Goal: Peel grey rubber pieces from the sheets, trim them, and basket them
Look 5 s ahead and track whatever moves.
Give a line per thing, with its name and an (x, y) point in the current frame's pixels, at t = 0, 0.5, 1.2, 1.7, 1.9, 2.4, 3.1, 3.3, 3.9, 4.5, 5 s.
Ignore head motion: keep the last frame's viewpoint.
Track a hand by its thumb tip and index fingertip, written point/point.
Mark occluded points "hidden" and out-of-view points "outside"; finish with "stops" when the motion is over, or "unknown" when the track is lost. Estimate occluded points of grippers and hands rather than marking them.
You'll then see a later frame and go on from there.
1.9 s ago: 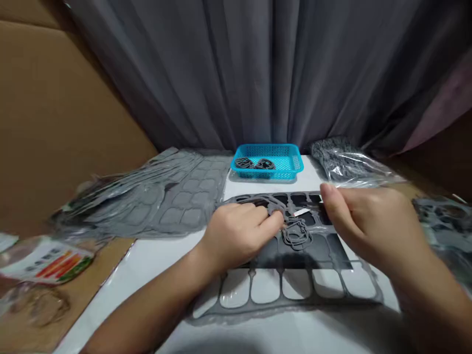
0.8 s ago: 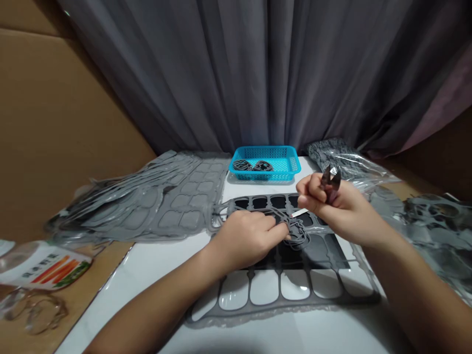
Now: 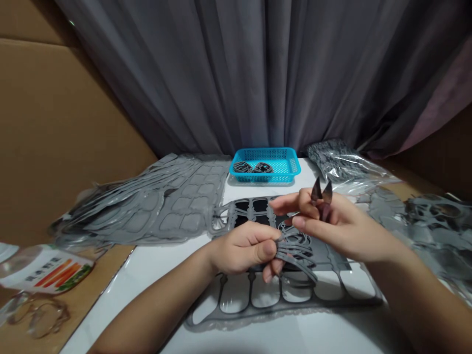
pink-handled thread snips: (322, 200) (310, 224) (315, 224) (317, 216) (315, 222) (318, 218) (326, 209) (325, 212) (311, 223) (309, 233) (307, 235)
bundle of grey rubber rings: (294, 256) (292, 249) (292, 254) (288, 262) (284, 259) (287, 265) (290, 259) (293, 261) (274, 222) stops
left hand: (280, 249)/(277, 270) (289, 254)/(279, 271) (286, 254)/(277, 279) (287, 295)/(300, 300) (278, 266)/(293, 291) (283, 265)/(305, 301) (293, 279)/(297, 275) (296, 279)/(295, 275) (274, 240)/(272, 239) (272, 242)/(275, 241) (274, 245)/(275, 241)
right hand: (293, 219)/(315, 219) (296, 266)/(315, 242) (298, 273)/(321, 242) (301, 272)/(320, 239) (298, 268)/(320, 241) (306, 276)/(322, 241) (293, 248)/(321, 236) (290, 252)/(318, 239) (315, 212)/(344, 244) (316, 225)/(339, 253) (317, 226)/(342, 258)

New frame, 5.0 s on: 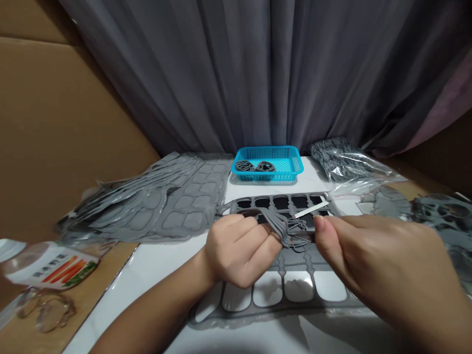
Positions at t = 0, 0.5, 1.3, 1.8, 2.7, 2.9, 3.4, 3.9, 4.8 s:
pink-handled thread snips: (311, 235) (312, 235) (311, 234) (312, 235) (299, 208) (311, 202) (294, 214) (309, 205) (301, 228)
bundle of grey rubber rings: (276, 222) (277, 221) (277, 222) (278, 223) (288, 235) (289, 234) (281, 246) (283, 245) (287, 245)
left hand: (277, 245)/(277, 240) (279, 245)/(275, 244) (281, 246)/(278, 242) (279, 247)/(276, 245) (293, 235)/(283, 255) (290, 237)/(279, 261) (282, 245)/(289, 270) (279, 253)/(274, 274) (279, 244)/(282, 267)
right hand: (321, 226)/(347, 259) (321, 226)/(345, 257) (319, 224)/(345, 252) (320, 226)/(344, 255) (286, 237)/(301, 228) (294, 235)/(310, 224) (285, 238)/(298, 235) (293, 243)/(308, 234) (306, 217)/(318, 234)

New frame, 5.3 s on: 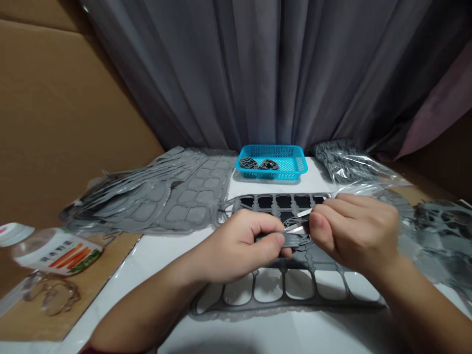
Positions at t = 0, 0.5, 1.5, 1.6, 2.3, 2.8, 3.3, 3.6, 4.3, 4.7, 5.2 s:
pink-handled thread snips: (305, 225) (313, 215) (304, 211) (306, 207) (331, 199) (359, 210) (362, 211) (349, 194) (365, 184) (316, 203) (325, 215)
bundle of grey rubber rings: (291, 240) (293, 239) (290, 251) (289, 250) (301, 240) (308, 251) (303, 252) (303, 239) (319, 230) (290, 232) (291, 242)
left hand: (284, 239)/(288, 260) (285, 239)/(288, 258) (278, 249)/(297, 265) (283, 247)/(304, 263) (291, 239)/(279, 268) (294, 249)/(283, 269) (283, 231)/(290, 272) (252, 198)/(284, 271) (300, 235)/(306, 258) (290, 240)/(274, 262) (286, 245)/(293, 266)
right hand: (309, 212)/(323, 231) (324, 203)/(335, 233) (298, 242)/(308, 236) (299, 240)/(309, 231) (315, 237)/(325, 229) (330, 251)/(346, 240) (333, 250)/(350, 239) (330, 228)/(338, 226) (354, 219)/(357, 214) (316, 239)/(314, 226) (296, 250)/(317, 234)

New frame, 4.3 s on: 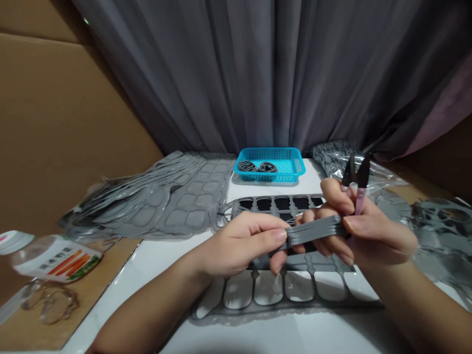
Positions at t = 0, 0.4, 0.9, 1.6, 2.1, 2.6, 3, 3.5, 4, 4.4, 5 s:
pink-handled thread snips: (355, 186) (311, 205) (319, 216) (309, 216) (312, 213) (331, 211) (304, 220) (302, 223) stops
bundle of grey rubber rings: (313, 231) (287, 234) (287, 244) (286, 254) (286, 245) (290, 242) (291, 241) (293, 244) stops
left hand: (295, 237)/(302, 259) (286, 242)/(271, 264) (282, 247)/(290, 268) (286, 248)/(288, 278) (281, 239)/(284, 263) (278, 228)/(266, 253) (284, 228)/(270, 254) stops
right hand: (345, 220)/(350, 215) (310, 241)/(310, 228) (292, 252)/(312, 235) (292, 254)/(305, 239) (290, 250)/(309, 238) (365, 207)/(330, 227) (313, 214)/(324, 239) (309, 214)/(324, 242) (308, 212)/(321, 240) (309, 213)/(326, 242) (307, 213)/(326, 242)

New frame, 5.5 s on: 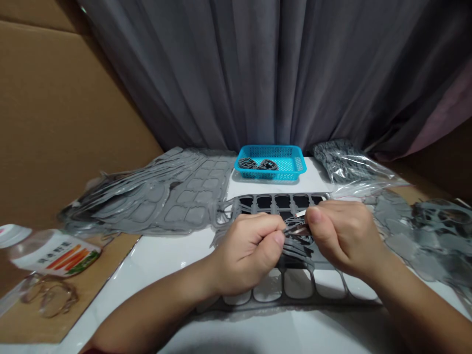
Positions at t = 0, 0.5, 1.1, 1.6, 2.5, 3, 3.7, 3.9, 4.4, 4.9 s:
pink-handled thread snips: (302, 226) (307, 220) (320, 182) (318, 211) (307, 224) (327, 219) (330, 214) (317, 216) (313, 226) (308, 230)
bundle of grey rubber rings: (294, 246) (295, 246) (292, 243) (295, 243) (284, 249) (296, 259) (298, 245) (295, 245) (295, 248) (293, 256)
left hand: (287, 235)/(273, 256) (287, 234)/(276, 256) (285, 229)/(270, 250) (293, 247)/(288, 277) (288, 246)/(265, 264) (292, 265)/(277, 293) (292, 248)/(275, 276) (289, 241)/(282, 268) (291, 244)/(273, 267) (299, 253)/(283, 283)
right hand: (308, 215)/(326, 243) (319, 208)/(331, 238) (298, 189)/(307, 199) (300, 246)/(314, 230) (289, 264)/(308, 242) (311, 261)/(327, 244) (313, 250)/(330, 240) (311, 250)/(320, 242) (300, 259)/(311, 242) (299, 265)/(309, 252)

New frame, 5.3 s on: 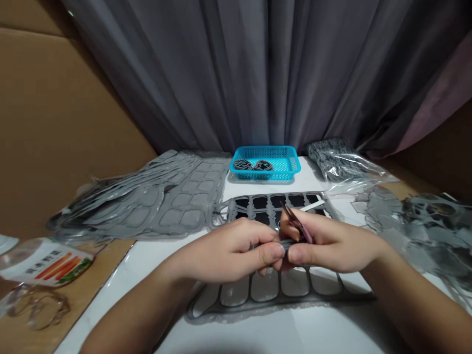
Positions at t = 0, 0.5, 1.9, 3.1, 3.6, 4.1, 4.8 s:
pink-handled thread snips: (298, 224) (317, 208) (311, 224) (340, 213) (326, 201) (324, 223) (303, 224)
bundle of grey rubber rings: (285, 249) (289, 245) (282, 263) (292, 262) (289, 245) (283, 231) (284, 232)
left hand: (287, 252)/(280, 275) (281, 246)/(267, 273) (293, 262)/(277, 291) (277, 268)/(272, 297) (276, 247)/(270, 278) (274, 228)/(272, 250) (280, 239)/(276, 260)
right hand: (289, 258)/(300, 244) (306, 248)/(318, 232) (285, 267)/(304, 247) (321, 265)/(331, 240) (311, 241)/(324, 232) (339, 243)/(329, 239) (310, 211)/(329, 244)

